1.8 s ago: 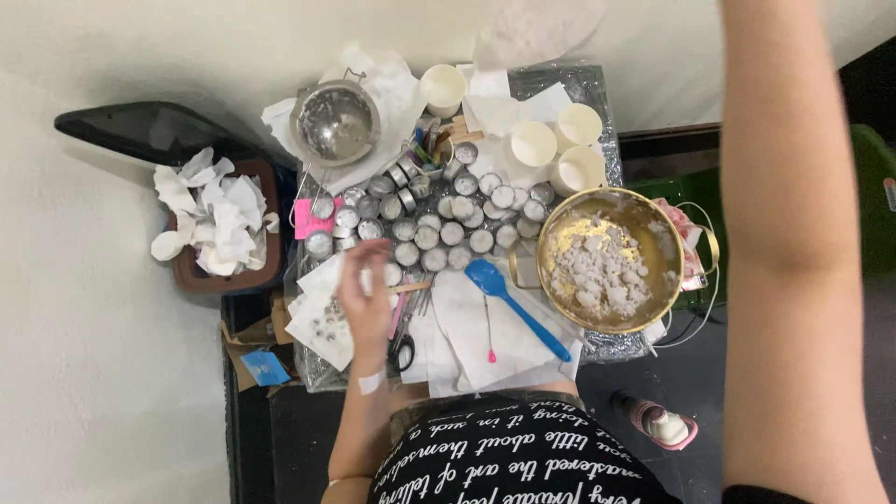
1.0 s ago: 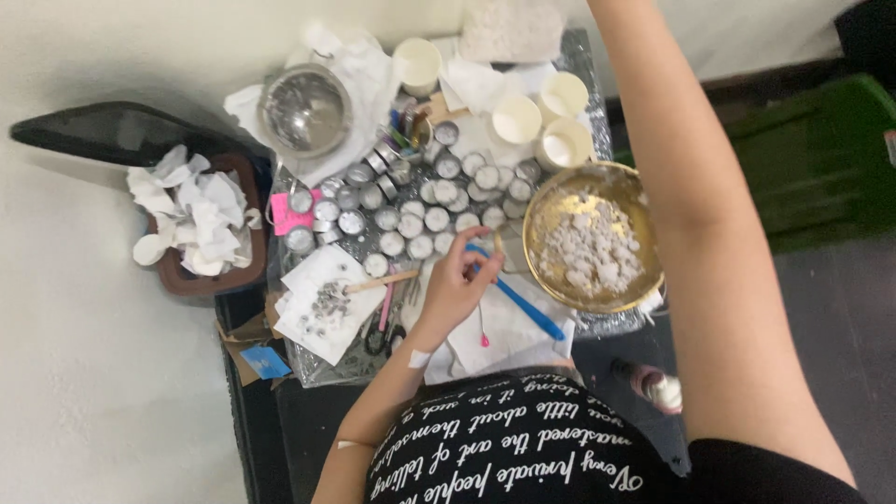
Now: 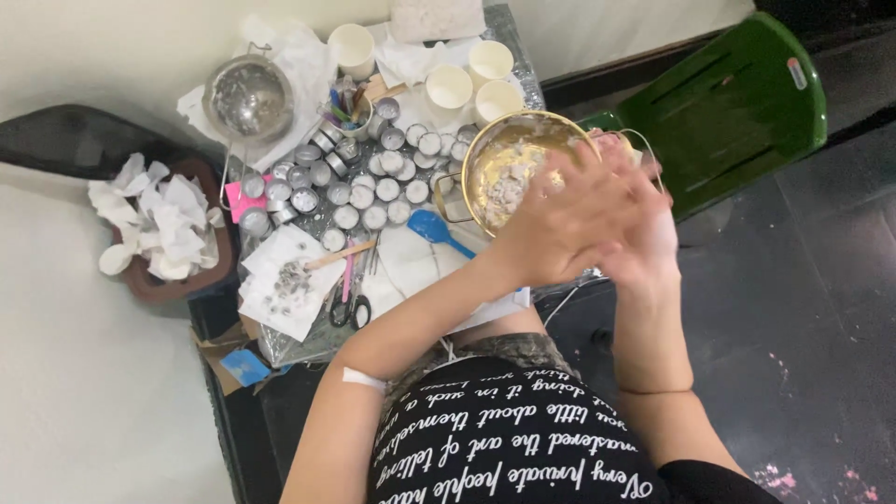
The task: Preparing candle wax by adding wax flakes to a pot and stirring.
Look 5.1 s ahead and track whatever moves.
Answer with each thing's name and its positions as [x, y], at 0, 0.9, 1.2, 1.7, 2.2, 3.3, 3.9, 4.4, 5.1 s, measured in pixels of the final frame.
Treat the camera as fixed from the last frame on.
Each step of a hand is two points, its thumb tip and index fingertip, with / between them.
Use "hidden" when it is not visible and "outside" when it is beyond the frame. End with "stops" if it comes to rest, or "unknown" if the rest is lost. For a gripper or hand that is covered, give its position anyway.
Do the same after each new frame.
blue silicone spatula: [459, 248] [459, 248] [459, 248] [459, 248] [403, 225] [518, 215] [532, 212] [554, 205] [562, 210]
left hand: [601, 204]/[607, 150] [562, 200]/[572, 150] [432, 192]/[437, 155] [377, 270]/[364, 240] [447, 291]/[412, 256] [439, 233]/[410, 205] [380, 188]/[377, 174] [466, 148]/[470, 133] [478, 233]/[485, 224]
right hand: [648, 157]/[600, 136] [631, 175]/[610, 128] [569, 163]/[572, 118] [500, 220]/[495, 205] [471, 238]/[458, 212] [572, 253]/[573, 221] [574, 252]/[575, 223] [585, 248]/[586, 219] [579, 243]/[575, 229]

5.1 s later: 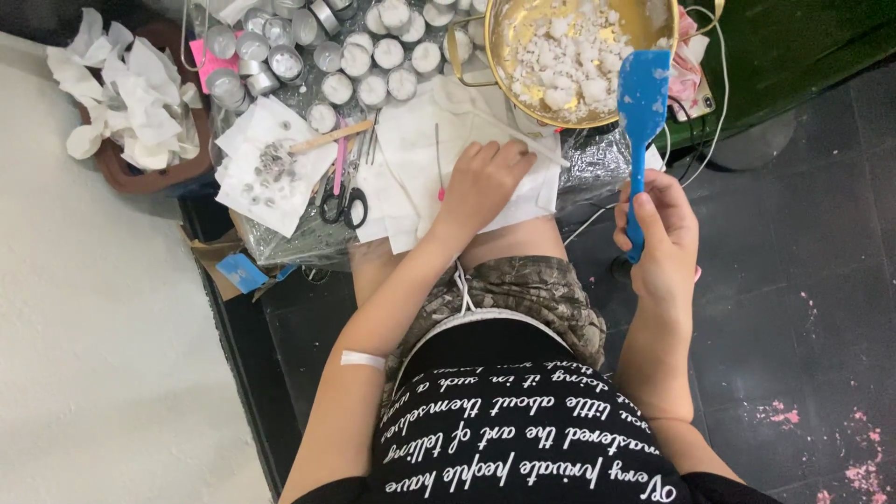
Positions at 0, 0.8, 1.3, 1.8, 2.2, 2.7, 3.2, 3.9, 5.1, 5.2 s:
blue silicone spatula: [638, 151] [615, 159] [581, 169] [631, 148] [514, 193] [426, 176] [408, 187] stops
left hand: [515, 168]/[525, 157] [502, 214]/[508, 206] [509, 231]/[511, 227] [573, 145]/[572, 124] [391, 156]/[386, 139] [356, 175]/[347, 169] [351, 172]/[349, 172] [358, 169]/[352, 167] [390, 129]/[399, 104] [333, 164]/[336, 150]
right hand: [639, 194]/[637, 176] [625, 196]/[621, 179] [609, 199]/[607, 183] [650, 183]/[651, 170] [574, 209]/[580, 189] [478, 181]/[474, 153] [374, 177]/[366, 168] [392, 178]/[387, 175] [527, 119]/[520, 103] [445, 167]/[432, 155]

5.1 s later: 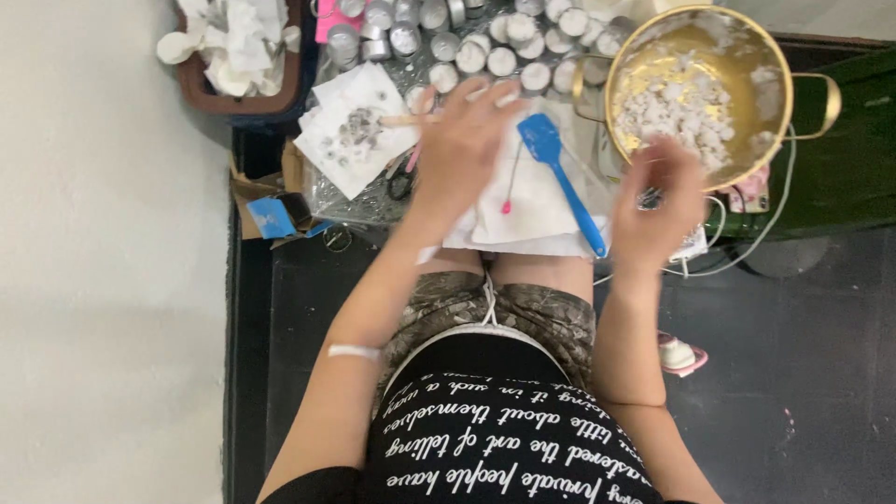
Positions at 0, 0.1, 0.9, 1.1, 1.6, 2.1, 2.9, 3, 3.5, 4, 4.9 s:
black-handled scissors: [403, 174] [403, 174] [409, 179] [404, 177] [384, 184] [388, 174] [392, 193] [393, 192] [420, 189] hidden hidden
left hand: [501, 128]/[520, 109] [433, 144]/[442, 132] [432, 193]/[410, 168] [418, 183]/[404, 166] [400, 189]/[398, 172] [385, 184]/[391, 170] [395, 197]/[401, 182] [396, 198]/[402, 183] [429, 207]/[422, 184] [422, 193]/[406, 174] [426, 188]/[411, 174]
right hand: [636, 159]/[639, 142] [539, 178]/[534, 164] [440, 167]/[443, 163] [438, 163]/[441, 157] [561, 128]/[569, 126] [539, 148]/[529, 124] [434, 155]/[435, 150] [437, 150]/[438, 147] [701, 78]/[698, 66] [462, 128]/[457, 119] [464, 114]/[455, 67]

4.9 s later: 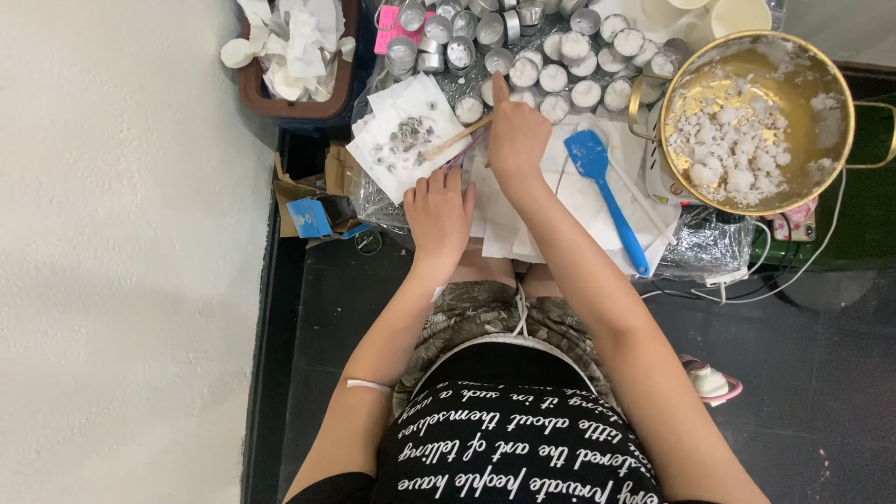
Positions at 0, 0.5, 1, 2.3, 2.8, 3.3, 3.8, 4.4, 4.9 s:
left hand: [469, 187]/[456, 171] [479, 188]/[474, 173] [501, 171]/[500, 149] [467, 161]/[466, 157] [455, 194]/[448, 179] [460, 195]/[453, 178] [630, 151]/[629, 140] [817, 180]/[849, 125] [722, 83]/[751, 40]
right hand: [510, 116]/[505, 69] [630, 127]/[643, 104] [856, 137]/[884, 105] [537, 199]/[530, 173] [485, 193]/[472, 166] [474, 179]/[469, 154] [839, 121]/[841, 118] outside/[850, 87] [878, 147]/outside

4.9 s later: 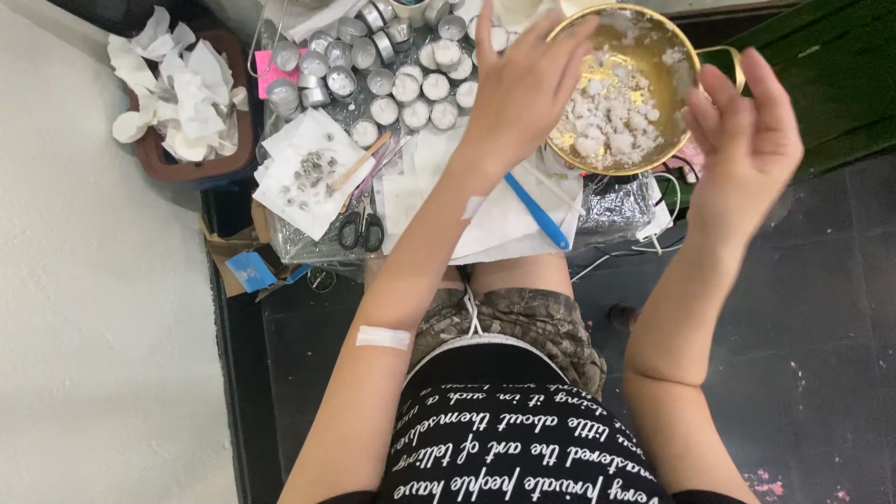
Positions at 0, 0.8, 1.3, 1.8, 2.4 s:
blue silicone spatula: [519, 192] [519, 192] [516, 201] [582, 189] [647, 164]
left hand: [579, 70]/[593, 24] [454, 183]/[451, 170] [447, 181]/[441, 184] [502, 135]/[501, 98] [599, 116]/[592, 108]
right hand: [724, 100]/[755, 53] [522, 200]/[526, 165] [542, 228]/[531, 206] [606, 228]/[594, 206] [661, 204]/[657, 179]

